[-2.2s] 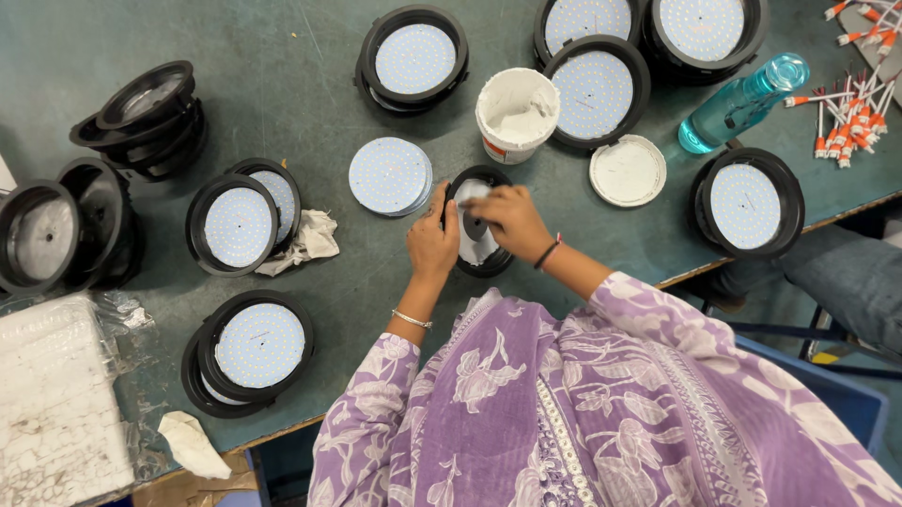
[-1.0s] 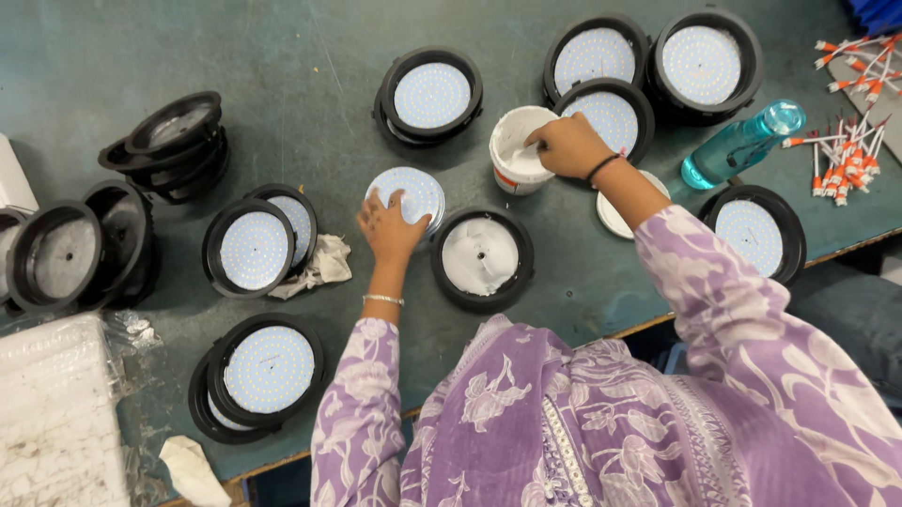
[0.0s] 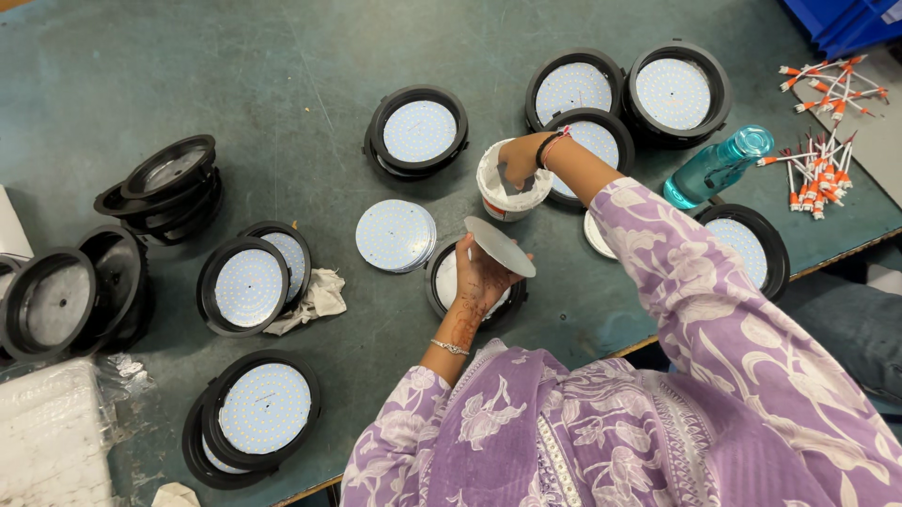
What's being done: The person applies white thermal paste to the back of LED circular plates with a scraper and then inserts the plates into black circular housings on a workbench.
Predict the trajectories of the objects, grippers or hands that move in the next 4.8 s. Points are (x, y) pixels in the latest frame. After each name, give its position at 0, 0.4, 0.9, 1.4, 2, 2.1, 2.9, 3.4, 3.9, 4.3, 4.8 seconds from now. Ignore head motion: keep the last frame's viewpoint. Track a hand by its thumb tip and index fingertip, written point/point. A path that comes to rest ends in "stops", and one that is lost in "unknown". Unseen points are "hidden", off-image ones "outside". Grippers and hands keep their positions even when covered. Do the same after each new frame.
dark-handled paste scraper: (510, 180) (492, 201) (471, 291) (481, 258) (482, 290) (477, 267) (482, 321) (482, 290) (484, 297) (463, 266) (487, 304)
round LED plate: (500, 246) (486, 255) (456, 281) (460, 302) (449, 295) (454, 296) (436, 293) (442, 295) (439, 286) (444, 292) (432, 283)
left hand: (466, 235)/(500, 232) (448, 247)/(486, 236) (424, 282)/(457, 260) (454, 324)/(439, 256) (423, 296)/(428, 252) (433, 300)/(433, 250) (389, 280)/(424, 253) (398, 280)/(429, 251) (437, 292)/(395, 249) (427, 303)/(418, 249) (427, 293)/(396, 248)
right hand: (523, 186)/(511, 181) (499, 211)/(486, 202) (480, 300)/(467, 288) (473, 268)/(470, 252) (472, 297)/(459, 285) (465, 280)/(454, 265) (505, 319)/(490, 325) (488, 293)/(474, 290) (479, 306)/(465, 294) (464, 276)/(450, 268) (483, 311)/(473, 308)

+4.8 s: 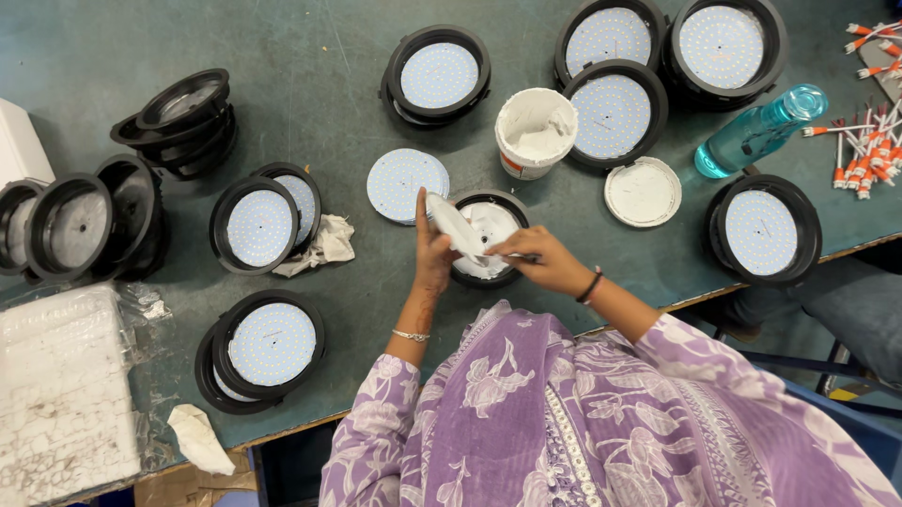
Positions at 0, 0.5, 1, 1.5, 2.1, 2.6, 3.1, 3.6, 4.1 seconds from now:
dark-handled paste scraper: (510, 256) (590, 212) (567, 180) (562, 109) (539, 121) (534, 136) (538, 125) (516, 187) (493, 218)
black circular housing: (485, 238) (485, 238) (410, 268) (347, 280) stops
black circular housing: (69, 228) (69, 228) (69, 228) (29, 235) (147, 217) (506, 218) (507, 214) (498, 216) (495, 220)
round LED plate: (455, 230) (487, 240) (410, 268) (349, 279) stops
black circular housing: (128, 207) (128, 207) (128, 207) (128, 207) (65, 215) (103, 241) stops
left hand: (450, 239)/(421, 191) (506, 262)/(494, 236) (369, 272)/(366, 246) (87, 246)/(12, 262) (201, 272)/(188, 276) (494, 264)/(486, 251) (494, 264)/(490, 241) (466, 210)/(454, 189) (471, 211)/(463, 185)
right hand: (505, 263)/(495, 258) (583, 219)/(580, 207) (563, 188)/(562, 173) (560, 116)/(546, 102) (555, 123)/(537, 121) (545, 144)/(536, 140) (547, 138)/(539, 133) (518, 187)/(510, 175) (500, 244)/(492, 230)

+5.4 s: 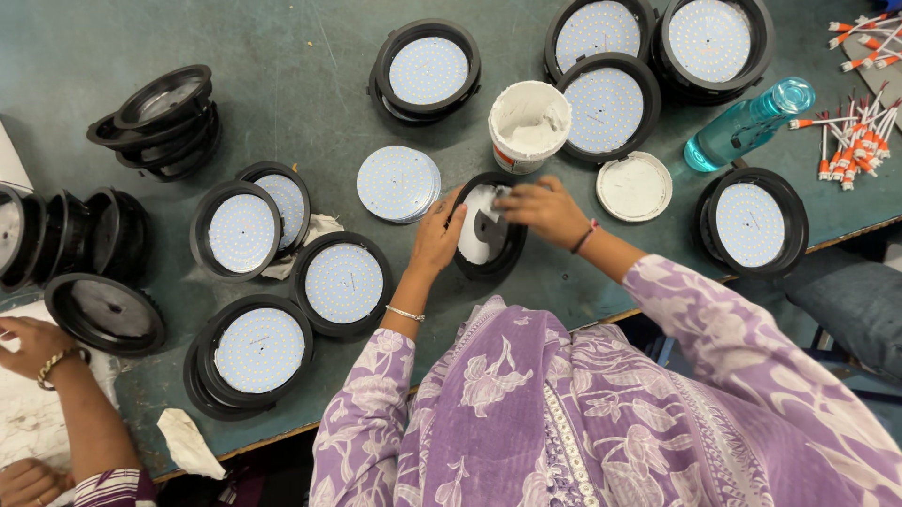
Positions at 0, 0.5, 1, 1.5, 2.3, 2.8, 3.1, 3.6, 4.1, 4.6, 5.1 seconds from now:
dark-handled paste scraper: (502, 201) (506, 253) (482, 221) (507, 210) (533, 125) (516, 129) (519, 125) (508, 146) (480, 226) (487, 196) (477, 244)
black circular housing: (488, 225) (485, 217) (483, 227) (470, 233) stops
round LED plate: (397, 183) (397, 183) (397, 183) (397, 183) (433, 157) (508, 149) (508, 148) (481, 190) (458, 223) (465, 234) (454, 227)
left hand: (463, 210)/(463, 187) (464, 211)/(458, 182) (459, 216)/(453, 191) (436, 220)/(427, 207) (474, 183)/(411, 133) (491, 148)/(487, 138) (476, 131)/(489, 137) (447, 183)/(493, 174) (433, 223)/(466, 201) (462, 251)/(445, 185) (422, 218)/(459, 205)
right hand: (525, 216)/(509, 216) (506, 257)/(495, 242) (499, 230)/(482, 223) (505, 211)/(491, 203) (546, 131)/(533, 126) (523, 141)/(518, 138) (526, 137)/(523, 134) (511, 155)/(503, 141) (483, 231)/(476, 217) (478, 206)/(476, 187) (480, 252)/(469, 249)

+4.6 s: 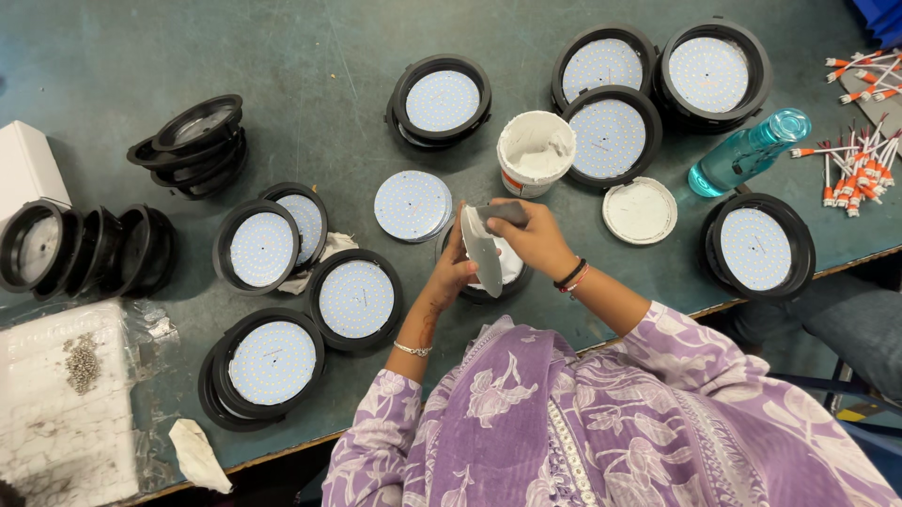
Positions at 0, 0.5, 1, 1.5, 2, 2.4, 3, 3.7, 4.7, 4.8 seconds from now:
dark-handled paste scraper: (502, 214) (492, 261) (503, 227) (502, 250) (493, 220) (502, 261) (594, 203) (565, 192) (509, 199) (509, 197)
black circular housing: (486, 255) (486, 255) (486, 255) (486, 255) (486, 255) (486, 255) (486, 255) (433, 258) (193, 389) (193, 389)
round LED plate: (481, 251) (470, 244) (472, 246) (454, 233) (464, 244) (447, 235) (480, 250) (429, 262) (202, 385) (202, 385)
black housing with LED plate: (258, 246) (258, 246) (258, 246) (258, 246) (258, 246) (258, 246) (258, 246) (258, 246) (226, 264) (219, 262)
black housing with LED plate: (297, 224) (297, 224) (297, 224) (297, 224) (297, 224) (297, 224) (297, 224) (297, 224) (273, 240) (265, 243)
left hand: (477, 267)/(460, 204) (438, 235)/(473, 223) (428, 235)/(472, 224) (437, 241)/(424, 199) (449, 262)/(437, 199) (439, 246)/(416, 202) (501, 278)/(488, 244) (391, 263)/(382, 255) (311, 199)/(293, 185) (306, 213)/(290, 203)
right hand: (493, 224)/(490, 206) (494, 269)/(485, 265) (516, 237)/(504, 232) (498, 257)/(483, 245) (489, 230)/(475, 221) (497, 265)/(488, 261) (590, 213)/(591, 199) (563, 200)/(567, 183) (508, 207)/(514, 191) (509, 205)/(514, 189)

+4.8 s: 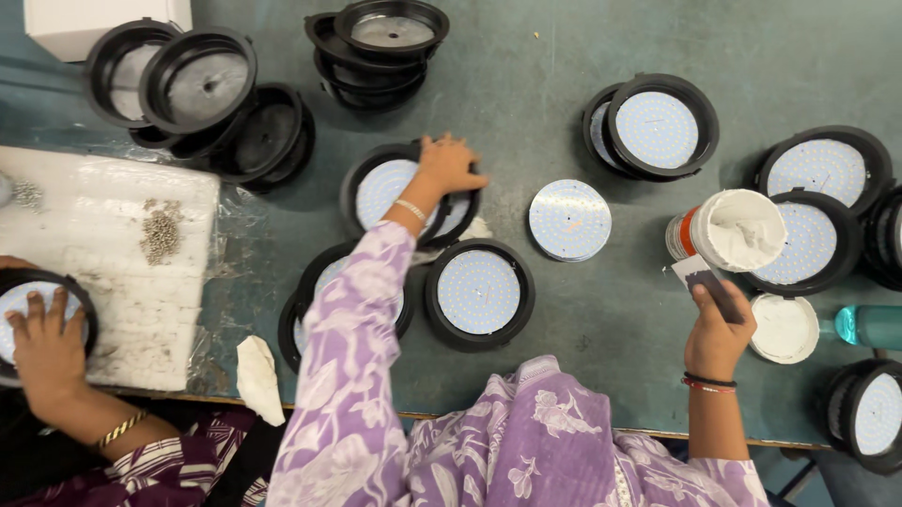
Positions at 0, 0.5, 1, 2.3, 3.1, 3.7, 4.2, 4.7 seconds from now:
dark-handled paste scraper: (705, 284) (713, 282) (801, 304) (715, 242) (670, 269) (622, 310) (643, 283) (623, 340)
black circular housing: (392, 30) (413, 47) (381, 66) (636, 298) (606, 285) (607, 296) (617, 301) (618, 304)
stack of black housings: (371, 72) (385, 79) (372, 93) (585, 218) stops
black housing with LED plate: (389, 192) (338, 214) stops
black housing with LED plate: (448, 201) (398, 218) stops
left hand: (485, 187)/(470, 168) (420, 89)/(452, 50) (423, 127)/(449, 64) (663, 364)/(684, 356) (588, 288)/(576, 266) (596, 282)/(589, 267) (610, 285)/(612, 270) (611, 278)/(613, 264)
right hand: (700, 292)/(715, 280) (708, 289)/(723, 277) (788, 308)/(804, 301) (728, 258)/(719, 250) (668, 275)/(664, 258) (625, 327)/(616, 309) (647, 284)/(650, 272) (639, 367)/(624, 361)

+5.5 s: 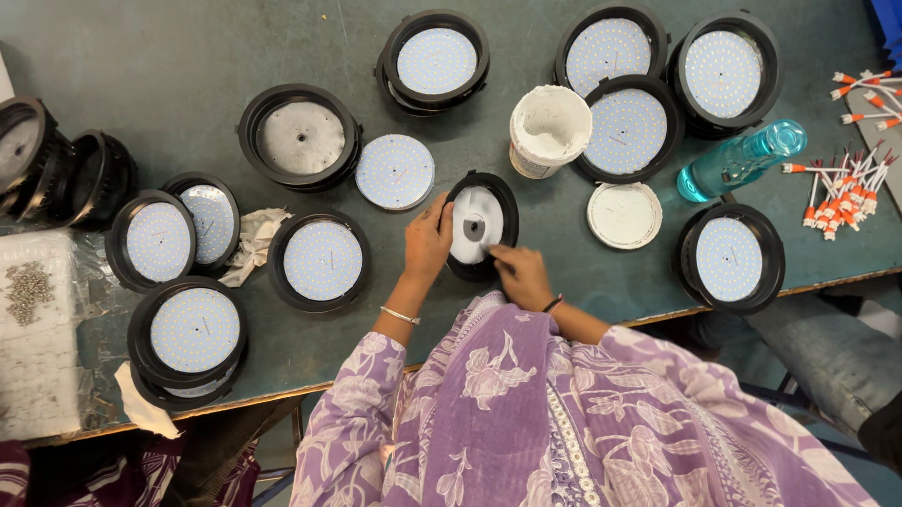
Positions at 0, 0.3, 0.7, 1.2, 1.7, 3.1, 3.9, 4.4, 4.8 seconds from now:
dark-handled paste scraper: (496, 255) (504, 229) (508, 256) (507, 249) (551, 233) (510, 195) (494, 266) (497, 235) (503, 240)
black circular housing: (481, 225) (486, 223) (498, 223) (501, 213) (495, 225) stops
round LED plate: (395, 170) (395, 170) (395, 170) (395, 170) (450, 140) (514, 232) (449, 230) (490, 218) (517, 206)
left hand: (450, 206)/(450, 191) (453, 210)/(449, 198) (458, 210)/(455, 200) (463, 199)/(460, 193) (439, 209)/(459, 130) (483, 283)/(461, 191) (411, 226)/(440, 194) (429, 229)/(432, 179) (488, 262)/(427, 186)
right hand: (499, 264)/(489, 251) (505, 232)/(497, 220) (512, 260)/(499, 252) (510, 245)/(499, 242) (545, 236)/(540, 224) (500, 205)/(498, 186) (518, 271)/(502, 272) (501, 244)/(482, 232) (497, 249)/(485, 233)

